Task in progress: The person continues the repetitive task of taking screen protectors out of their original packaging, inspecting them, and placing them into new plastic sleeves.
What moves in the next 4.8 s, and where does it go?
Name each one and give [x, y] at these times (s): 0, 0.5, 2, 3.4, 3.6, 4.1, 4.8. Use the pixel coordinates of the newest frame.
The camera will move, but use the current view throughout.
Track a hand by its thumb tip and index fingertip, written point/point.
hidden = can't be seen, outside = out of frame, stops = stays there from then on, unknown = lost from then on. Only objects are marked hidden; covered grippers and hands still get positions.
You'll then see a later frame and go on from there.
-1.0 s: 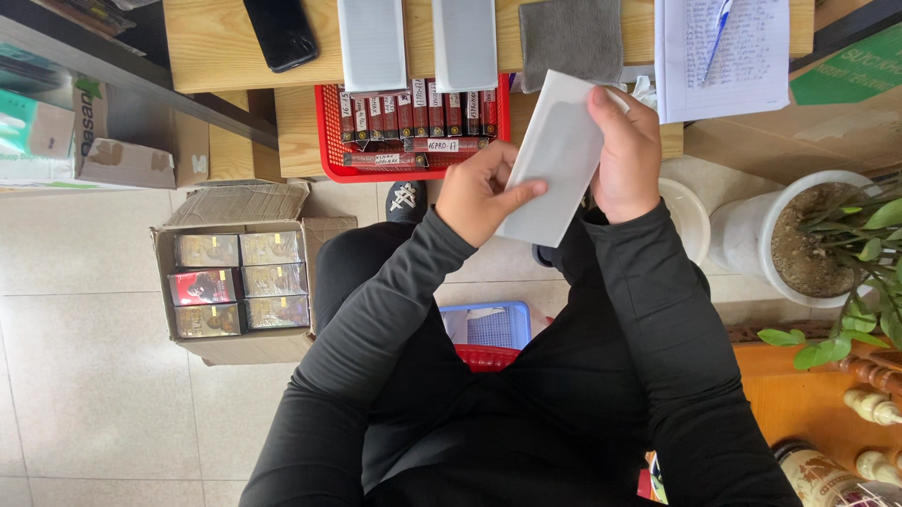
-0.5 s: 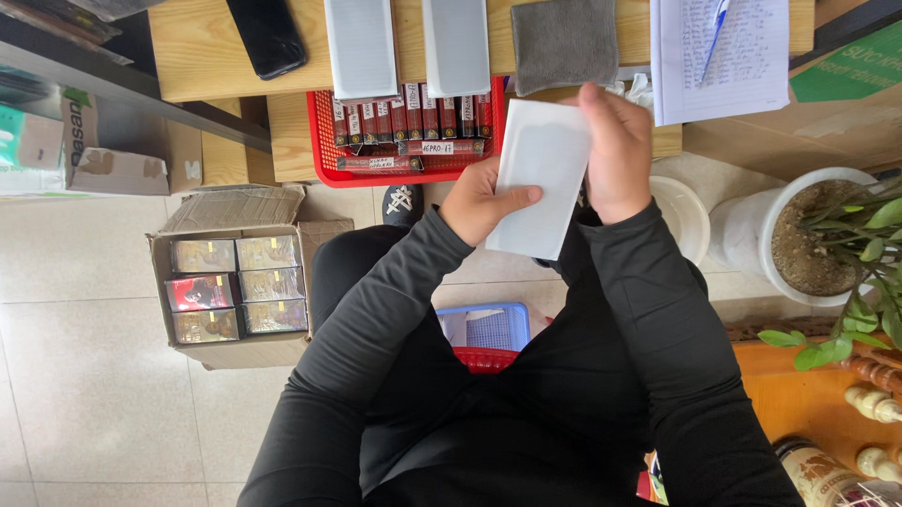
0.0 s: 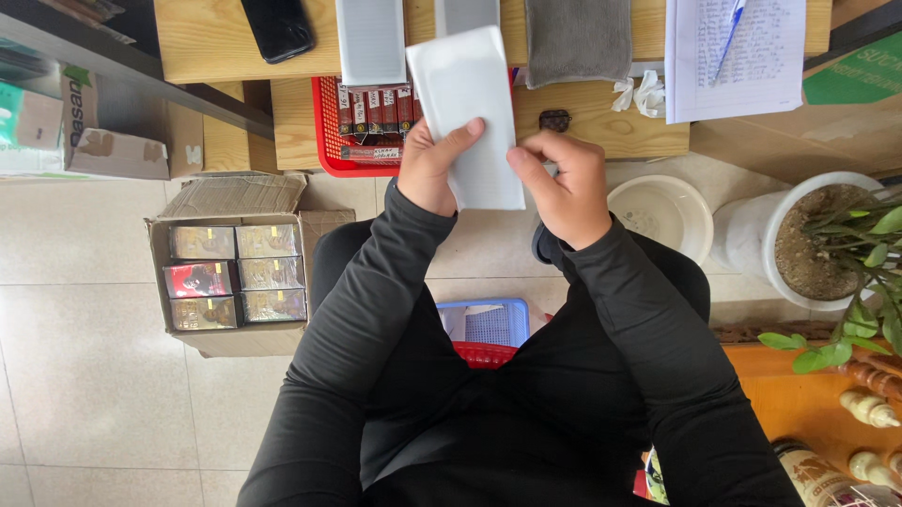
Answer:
screen protector in white sleeve: [467, 118] [471, 107] [534, 191] [371, 29] [371, 24] [369, 14] [369, 14]
left hand: [482, 120]/[475, 110] [512, 142]/[491, 124] [537, 228]/[529, 208] [368, 22]/[357, 5] [380, 28]/[362, 6] [423, 45]/[406, 51] [465, 88]/[477, 105]
right hand: [510, 153]/[512, 173] [518, 164]/[526, 174] [552, 102]/[581, 148] [553, 105]/[547, 140] [544, 106]/[540, 139] [534, 114]/[547, 148] [525, 128]/[527, 140]

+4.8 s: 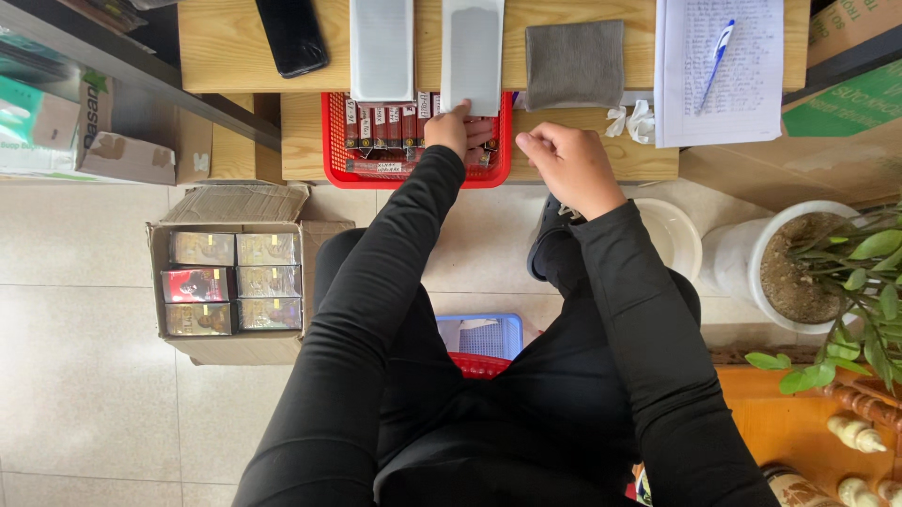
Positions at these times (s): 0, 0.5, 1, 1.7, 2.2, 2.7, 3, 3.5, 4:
screen protector in white sleeve: [472, 55] [540, 72] [573, 70] [572, 64] [563, 66] [585, 58] [553, 67] [469, 142] [480, 142]
left hand: [469, 109]/[480, 125] [503, 138]/[511, 156] [517, 123]/[503, 122] outside/[668, 491] outside [491, 346]/[497, 367] [408, 109]/[415, 162] [434, 121]/[530, 115] [447, 114]/[549, 154]
right hand: [524, 146]/[525, 158] [532, 121]/[528, 130] [562, 113]/[555, 126] [563, 113]/[554, 124] [557, 118]/[563, 149] [573, 114]/[565, 124] [537, 138]/[537, 157] [481, 213]/[488, 222] [483, 214]/[493, 210]

